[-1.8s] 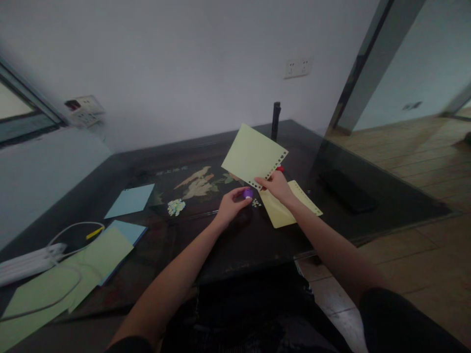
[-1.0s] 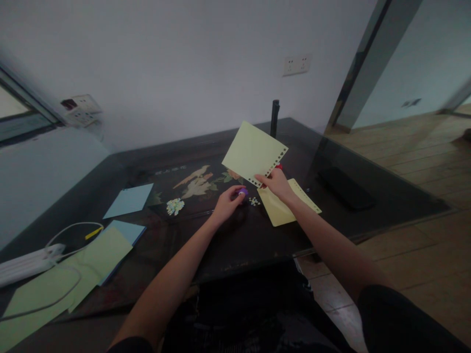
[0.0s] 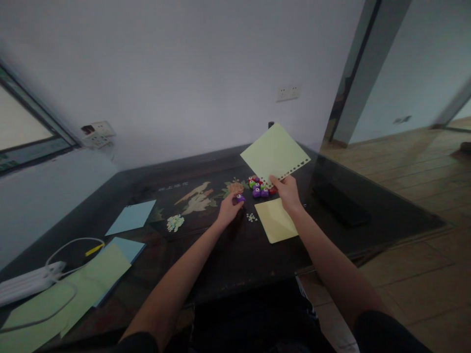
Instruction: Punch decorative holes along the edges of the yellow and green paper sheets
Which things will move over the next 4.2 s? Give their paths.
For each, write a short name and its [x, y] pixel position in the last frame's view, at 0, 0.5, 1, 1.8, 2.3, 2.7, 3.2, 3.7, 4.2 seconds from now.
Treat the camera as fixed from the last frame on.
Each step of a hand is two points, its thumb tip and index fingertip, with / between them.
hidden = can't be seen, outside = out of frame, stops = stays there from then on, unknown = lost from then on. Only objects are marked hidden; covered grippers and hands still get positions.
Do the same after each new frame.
green paper sheet with punched edges: [274, 155] [266, 159] [245, 177] [243, 194] [270, 183] [289, 212] [285, 216] stops
purple craft punch: [240, 198] [247, 190] hidden hidden [247, 190] stops
left hand: [242, 203]/[242, 195] [251, 192]/[249, 187] [221, 187]/[226, 189] [230, 201]/[229, 202] [241, 210]/[244, 211] [257, 230]/[263, 228] [262, 238]/[269, 232] stops
right hand: [268, 176]/[270, 177] [265, 179]/[267, 179] [257, 187]/[257, 185] [257, 190]/[259, 189] [283, 181]/[287, 176] [300, 204]/[302, 200] [296, 208]/[297, 204] stops

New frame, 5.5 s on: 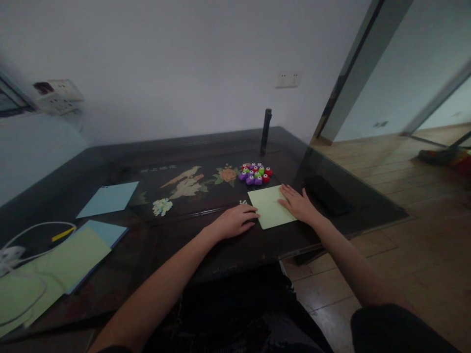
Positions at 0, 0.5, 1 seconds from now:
right hand: [280, 199]/[277, 189] [281, 198]/[277, 189] [294, 186]/[289, 185]

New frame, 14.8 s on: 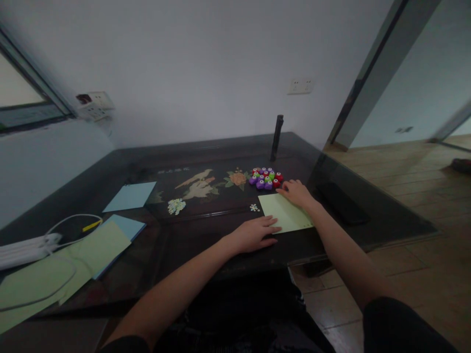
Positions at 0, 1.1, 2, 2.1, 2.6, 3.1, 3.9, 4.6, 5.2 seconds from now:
green paper sheet with punched edges: [286, 212] [289, 210] [233, 178] [233, 180] stops
left hand: [276, 242]/[281, 231] [275, 242]/[282, 233] [223, 182]/[221, 178] [224, 183]/[223, 180] [224, 183]/[210, 165] [221, 184]/[213, 163] [220, 184]/[209, 166] [221, 185]/[217, 178] [221, 186]/[217, 179]
right hand: [277, 190]/[284, 192] [292, 198]/[292, 194] [244, 172]/[247, 164] [244, 174]/[247, 167] [242, 179]/[244, 169] [248, 177]/[245, 162] [246, 177]/[250, 158] [243, 181]/[244, 171] [244, 184]/[243, 173]

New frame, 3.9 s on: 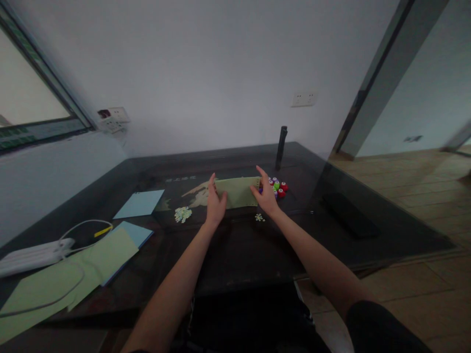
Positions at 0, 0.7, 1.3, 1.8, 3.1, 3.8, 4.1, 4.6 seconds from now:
green paper sheet with punched edges: [238, 192] [238, 192] [237, 192] [238, 193] [238, 215] [232, 226] [230, 229] [230, 229]
bunch of colorful craft punches: [276, 187] [276, 187] [276, 187] [276, 187] [276, 187] [276, 187] [267, 188] [265, 188]
left hand: [226, 193]/[216, 175] [227, 194]/[223, 187] [227, 195]/[223, 188] [227, 195]/[224, 188] [226, 194]/[229, 188] [234, 204]/[239, 203] [235, 208]/[239, 208] [236, 209]/[240, 209]
right hand: [251, 187]/[255, 168] [248, 190]/[250, 181] [249, 193]/[248, 183] [249, 189]/[253, 179] [247, 199]/[247, 199] [247, 195]/[249, 198] [274, 175]/[276, 172] [263, 180]/[265, 177]

